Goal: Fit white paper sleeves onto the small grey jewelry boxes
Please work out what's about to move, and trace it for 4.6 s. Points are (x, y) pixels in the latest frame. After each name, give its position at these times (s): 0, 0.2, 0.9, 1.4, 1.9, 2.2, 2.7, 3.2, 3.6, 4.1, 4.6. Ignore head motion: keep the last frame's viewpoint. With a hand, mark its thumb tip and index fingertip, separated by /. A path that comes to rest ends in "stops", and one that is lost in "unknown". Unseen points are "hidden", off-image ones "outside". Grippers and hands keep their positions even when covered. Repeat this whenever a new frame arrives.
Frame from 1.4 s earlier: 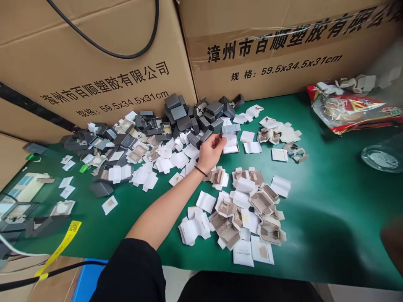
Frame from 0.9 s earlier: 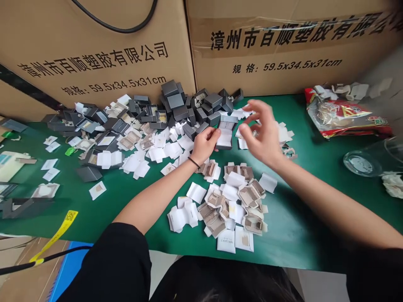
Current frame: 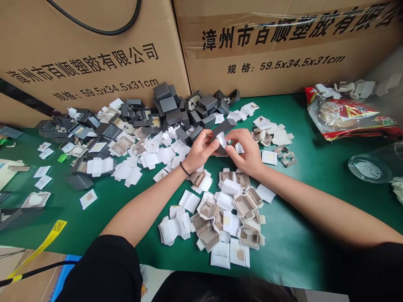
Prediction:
grey hinged jewelry box: (222, 137) (224, 137) (224, 137) (224, 138) (221, 135) (220, 136) (218, 136) (222, 140) (223, 144) (222, 143) (229, 147)
left hand: (220, 141)/(216, 138) (221, 143)/(216, 138) (222, 145)/(215, 139) (222, 145)/(215, 139) (222, 141)/(214, 137) (220, 141)/(213, 137) (214, 138)/(213, 135) (214, 138)/(215, 135) (218, 138)/(219, 136) (219, 138)/(221, 137) (227, 160)/(233, 147)
right hand: (228, 145)/(228, 141) (225, 152)/(221, 142) (218, 152)/(222, 147) (218, 152)/(220, 146) (221, 149)/(218, 143) (226, 145)/(216, 143) (227, 142)/(218, 143) (227, 139)/(228, 138) (224, 142)/(226, 143) (224, 141)/(229, 147) (224, 150)/(224, 146)

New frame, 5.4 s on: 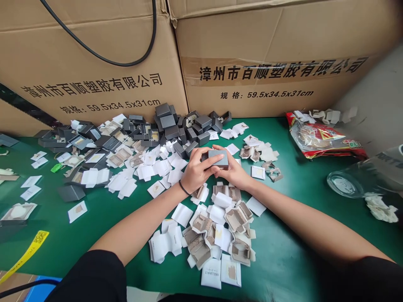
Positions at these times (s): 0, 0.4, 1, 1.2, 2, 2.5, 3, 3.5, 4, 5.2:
grey hinged jewelry box: (217, 159) (229, 150) (234, 134) stops
grey hinged jewelry box: (191, 148) (191, 148) (191, 148) (191, 148) (191, 148) (191, 148) (191, 148) (189, 151) (196, 159) (210, 175)
pile of white paper sleeves: (211, 231) (211, 231) (211, 231) (211, 231) (210, 210) (208, 194) (202, 199) stops
left hand: (217, 169)/(223, 157) (229, 161)/(236, 152) (229, 135)/(237, 124) (208, 150)/(213, 143) (238, 251)/(247, 235) (227, 203)/(233, 201) (192, 149)/(195, 151) (190, 157)/(187, 150) (185, 150)/(207, 159) (204, 164)/(213, 164)
right hand: (212, 169)/(212, 154) (220, 158)/(226, 140) (236, 146)/(239, 132) (232, 150)/(228, 141) (223, 160)/(217, 162) (228, 154)/(221, 156) (226, 153)/(220, 156) (216, 189)/(218, 188) (213, 179)/(211, 178) (214, 176)/(215, 178)

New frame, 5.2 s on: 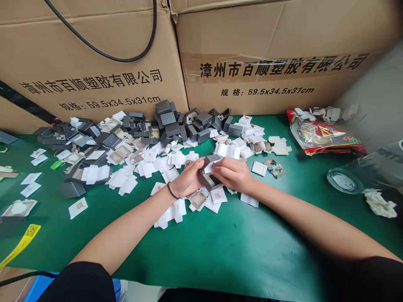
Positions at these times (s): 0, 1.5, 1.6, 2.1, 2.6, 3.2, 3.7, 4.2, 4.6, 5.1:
left hand: (205, 160)/(214, 160) (205, 160)/(214, 161) (205, 160)/(214, 160) (201, 156)/(217, 158) (200, 157)/(212, 158) (202, 157)/(215, 156) (205, 163)/(215, 158) (211, 170)/(214, 159) stops
right hand: (214, 173)/(216, 175) (214, 182)/(210, 181) (214, 182)/(210, 181) (214, 181)/(210, 180) (213, 172)/(212, 167) (215, 170)/(215, 169) (214, 170)/(216, 169) (216, 172)/(214, 171) (213, 189)/(212, 182) (212, 187)/(210, 181)

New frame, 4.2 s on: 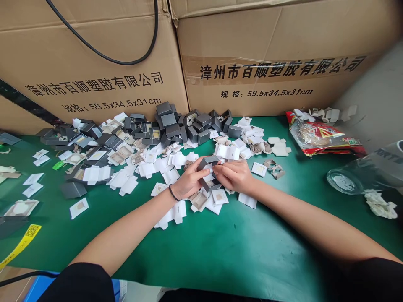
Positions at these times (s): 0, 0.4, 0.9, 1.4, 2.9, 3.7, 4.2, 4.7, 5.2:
left hand: (211, 170)/(214, 159) (210, 168)/(215, 157) (208, 170)/(214, 159) (199, 173)/(212, 155) (201, 170)/(213, 154) (199, 159)/(214, 158) (198, 160)/(215, 157) (192, 157)/(212, 154) (187, 153)/(210, 153)
right hand: (216, 173)/(214, 172) (213, 189)/(212, 182) (212, 188)/(210, 182) (211, 187)/(207, 180) (213, 175)/(205, 168) (212, 179)/(203, 171) (212, 181)/(202, 172) (213, 176)/(203, 168) (218, 177)/(210, 170)

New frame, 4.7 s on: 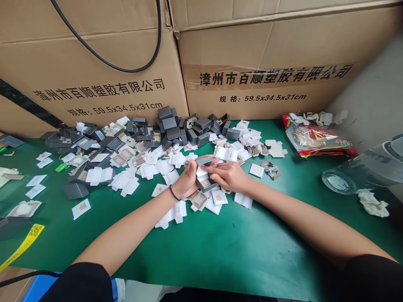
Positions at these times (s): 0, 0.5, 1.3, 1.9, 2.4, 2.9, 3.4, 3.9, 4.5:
grey hinged jewelry box: (205, 174) (202, 174) (193, 167) (192, 167) (198, 169) (198, 169) (203, 170) (204, 174) (209, 173)
small white paper insert: hidden hidden (220, 198) (215, 178) (214, 160) (215, 160) (217, 160) (213, 167) (211, 166)
left hand: (192, 158)/(211, 155) (187, 154)/(209, 155) (179, 151)/(200, 152) (177, 150)/(199, 150) (182, 151)/(204, 154) (182, 151)/(204, 153) (188, 154)/(207, 154) (195, 157)/(207, 158) (202, 161)/(206, 168)
right hand: (212, 176)/(203, 169) (217, 177)/(209, 171) (214, 195)/(224, 187) (209, 179)/(214, 176) (217, 165)/(215, 164) (216, 166)/(212, 154) (218, 162)/(215, 160) (217, 172)/(213, 171) (217, 172)/(213, 174)

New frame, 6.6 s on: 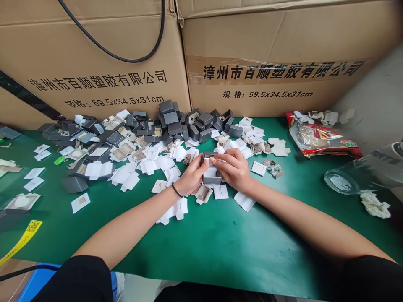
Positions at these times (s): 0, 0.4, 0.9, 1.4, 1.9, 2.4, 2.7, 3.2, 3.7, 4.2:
grey hinged jewelry box: (211, 169) (208, 169) (201, 165) (201, 163) (200, 137) (196, 131) (186, 133) (177, 188) (205, 169) (216, 151)
pile of white paper sleeves: (203, 190) (203, 190) (203, 190) (203, 190) (203, 190) (203, 190) (203, 190) (203, 190) (190, 161) (192, 151)
small white paper insert: (211, 161) (207, 158) (202, 156) (203, 155) hidden hidden hidden hidden hidden hidden
handful of folded paper sleeves: hidden hidden (223, 149) (224, 149) (234, 130) (201, 180) (205, 164) (229, 183) (227, 144) (229, 138)
left hand: (209, 160)/(214, 156) (209, 158)/(211, 156) (202, 154)/(211, 155) (201, 151)/(212, 153) (199, 131)/(213, 131) (194, 131)/(207, 124) (187, 132)/(201, 126) (190, 180)/(198, 188) (208, 158)/(217, 162) (212, 145)/(215, 138)
right hand: (217, 164)/(211, 163) (215, 166)/(208, 161) (219, 156)/(222, 148) (228, 152)/(225, 148) (233, 139)/(233, 127) (216, 189)/(203, 177) (216, 171)/(207, 161) (246, 193)/(224, 183) (231, 150)/(232, 144) (227, 146)/(235, 132)

